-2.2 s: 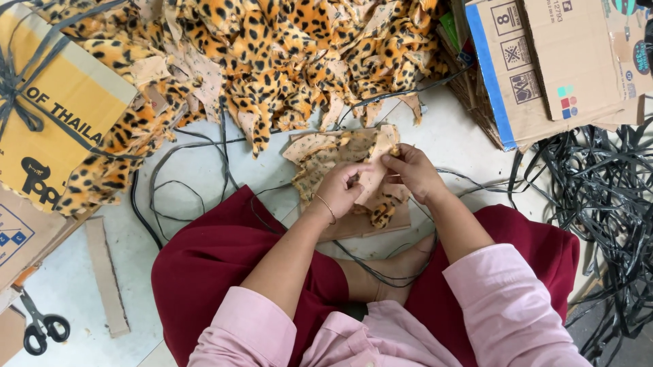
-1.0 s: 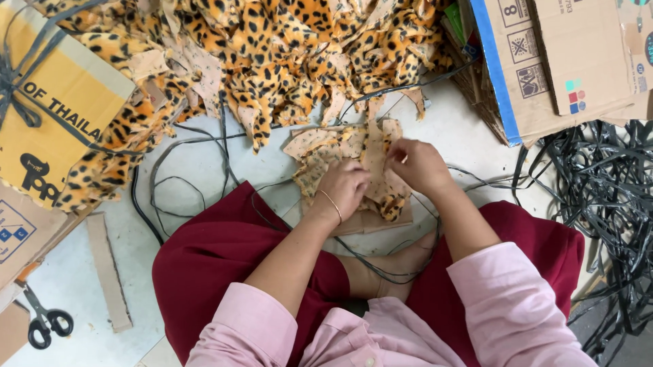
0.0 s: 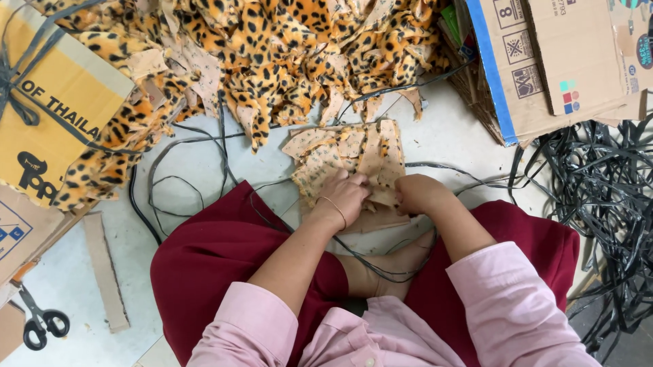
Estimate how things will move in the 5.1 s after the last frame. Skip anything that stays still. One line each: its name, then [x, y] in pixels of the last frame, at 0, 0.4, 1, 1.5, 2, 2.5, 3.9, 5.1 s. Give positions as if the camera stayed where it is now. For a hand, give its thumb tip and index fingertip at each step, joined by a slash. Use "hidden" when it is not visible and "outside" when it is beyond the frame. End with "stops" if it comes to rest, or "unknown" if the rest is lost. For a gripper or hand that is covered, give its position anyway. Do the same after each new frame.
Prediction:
beige-backed leopard fabric scrap: [382, 167] [382, 167] [378, 163] [381, 160] [376, 179] [382, 176] stops
short leopard fabric strip: hidden hidden hidden hidden hidden [299, 107] [352, 140] [333, 141]
left hand: [359, 197]/[363, 200] [362, 202]/[365, 198] [369, 214]/[372, 202] [366, 212]/[366, 204] [363, 172]/[359, 144] [294, 134]/[291, 126] [326, 150]/[322, 137] [334, 159]/[331, 138]
right hand: [401, 212]/[405, 203] [412, 209]/[410, 202] [382, 167]/[384, 159] [384, 194]/[377, 190] [365, 151]/[362, 145] [309, 109]/[305, 96] [390, 145]/[388, 146] [336, 134]/[324, 109]

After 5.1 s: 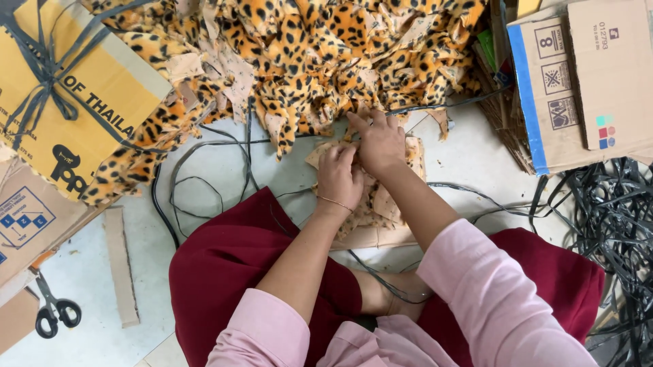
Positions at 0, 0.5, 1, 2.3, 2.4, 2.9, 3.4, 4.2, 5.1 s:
wide leopard fabric scrap: hidden [375, 113] [401, 228] [400, 238] [403, 247] [388, 237] [385, 243] [392, 237] [423, 266]
left hand: [358, 168]/[358, 147] [341, 138]/[360, 147] [370, 182]/[357, 165] [322, 187]/[319, 173] [323, 191]/[320, 173] [346, 212]/[347, 209] [341, 209]/[343, 201] [357, 200]/[345, 194] [373, 218]/[355, 205]
right hand: [361, 144]/[351, 117] [386, 142]/[386, 134] [407, 230]/[403, 233] [390, 224]/[386, 221] [394, 225]/[390, 224] [373, 245]/[388, 246] [388, 244]/[386, 244] [386, 218]/[387, 217] [404, 179]/[391, 155]

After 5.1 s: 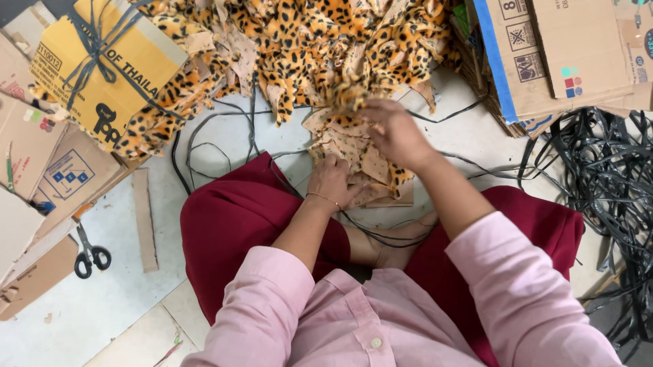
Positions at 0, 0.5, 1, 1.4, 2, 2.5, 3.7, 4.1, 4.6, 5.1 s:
ragged leopard fabric scrap: [348, 100] [387, 116] [363, 168] [362, 166] [371, 168] [373, 178] [362, 168] [362, 168] [362, 168] hidden
long leopard fabric strip: hidden hidden hidden hidden hidden hidden hidden [321, 66] [322, 120] [295, 131]
left hand: [358, 185]/[343, 174] [365, 170]/[335, 129] [353, 170]/[354, 156] [343, 179]/[343, 159] [353, 177]/[356, 166] [350, 180]/[351, 170] [332, 149]/[328, 141] [318, 127]/[330, 129] [337, 140]/[342, 145] [268, 108]/[291, 101]
right hand: [369, 133]/[357, 113] [417, 129]/[415, 118] [390, 139]/[384, 132] [384, 178]/[386, 163] [389, 169]/[387, 154] [402, 187]/[400, 179] [362, 130]/[354, 123] [353, 95]/[341, 80] [352, 120]/[349, 118] [334, 160]/[318, 154]

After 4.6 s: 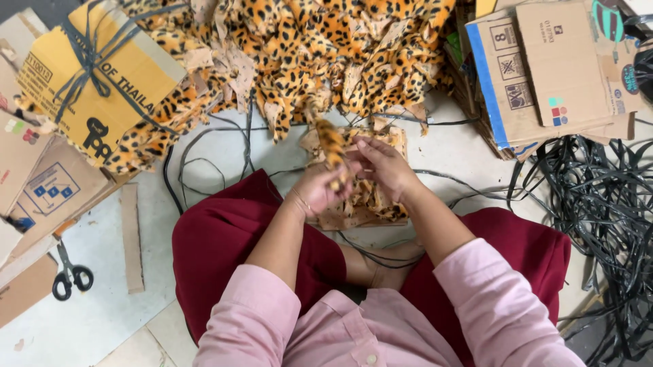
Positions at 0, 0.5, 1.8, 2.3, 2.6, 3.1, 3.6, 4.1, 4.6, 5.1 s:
long leopard fabric strip: [329, 141] [303, 152] [364, 170] [365, 179] [366, 181] [357, 181] [359, 185] [364, 183] [367, 181] [370, 181]
left hand: [343, 161]/[348, 166] [275, 127]/[298, 120] [350, 187]/[337, 164] [340, 177]/[344, 163] [336, 183]/[338, 172] [346, 200]/[340, 175] [342, 192]/[337, 190] [368, 217]/[350, 190] [311, 150]/[289, 140] [276, 139]/[250, 146]
right hand: [361, 142]/[355, 139] [344, 183]/[327, 177] [373, 186]/[382, 157] [390, 170]/[387, 163] [390, 180]/[387, 174] [370, 202]/[363, 167] [377, 183]/[372, 161] [370, 196]/[373, 162] [379, 181]/[381, 161] [386, 174]/[384, 162]

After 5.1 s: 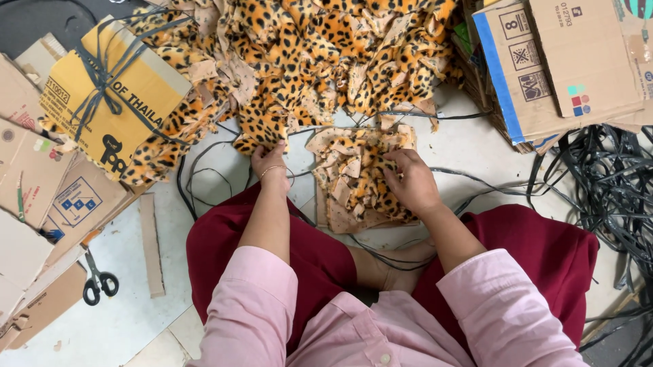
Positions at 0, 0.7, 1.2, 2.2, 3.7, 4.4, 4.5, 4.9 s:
long leopard fabric strip: [369, 178] [373, 193] stops
broad orange leopard fabric patch: [261, 124] [324, 129] [379, 172] [386, 180] [381, 124] [362, 136] [358, 137] [372, 133]
left hand: [281, 138]/[258, 146] [310, 139]/[307, 131] [362, 177]/[358, 158] [377, 184]/[377, 163] [375, 163]/[378, 152] [365, 149]/[358, 132] [339, 133]/[327, 115] [347, 131]/[339, 123]
right hand: [389, 169]/[387, 158] [383, 163]/[379, 155] [391, 161]/[397, 149] [405, 142]/[394, 137] [391, 148]/[389, 141] [383, 155]/[377, 149] [370, 154]/[367, 145] [357, 142]/[358, 119]

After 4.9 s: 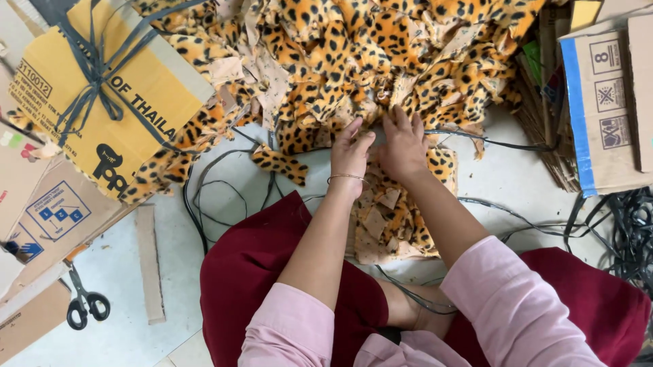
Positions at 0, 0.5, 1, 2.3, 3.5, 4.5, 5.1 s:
rectangular leopard fabric scrap: hidden [384, 151] [417, 194] [421, 203] stops
narrow leopard fabric strip: hidden hidden hidden [374, 188] [375, 207] [370, 211] [370, 211]
small curved leopard fabric scrap: [280, 163] [280, 163] [280, 163] [280, 163] [280, 163] [304, 166] [420, 160]
left hand: [374, 135]/[362, 120] [352, 118]/[368, 120] [390, 190]/[391, 163] [357, 151]/[358, 140] [375, 167]/[375, 157] [375, 140]/[372, 140] [395, 171]/[396, 164]
right hand: [384, 148]/[385, 118] [404, 148]/[412, 139] [438, 199]/[443, 181] [373, 234]/[365, 221] [379, 220]/[370, 204] [344, 192]/[349, 188] [426, 182]/[443, 175]

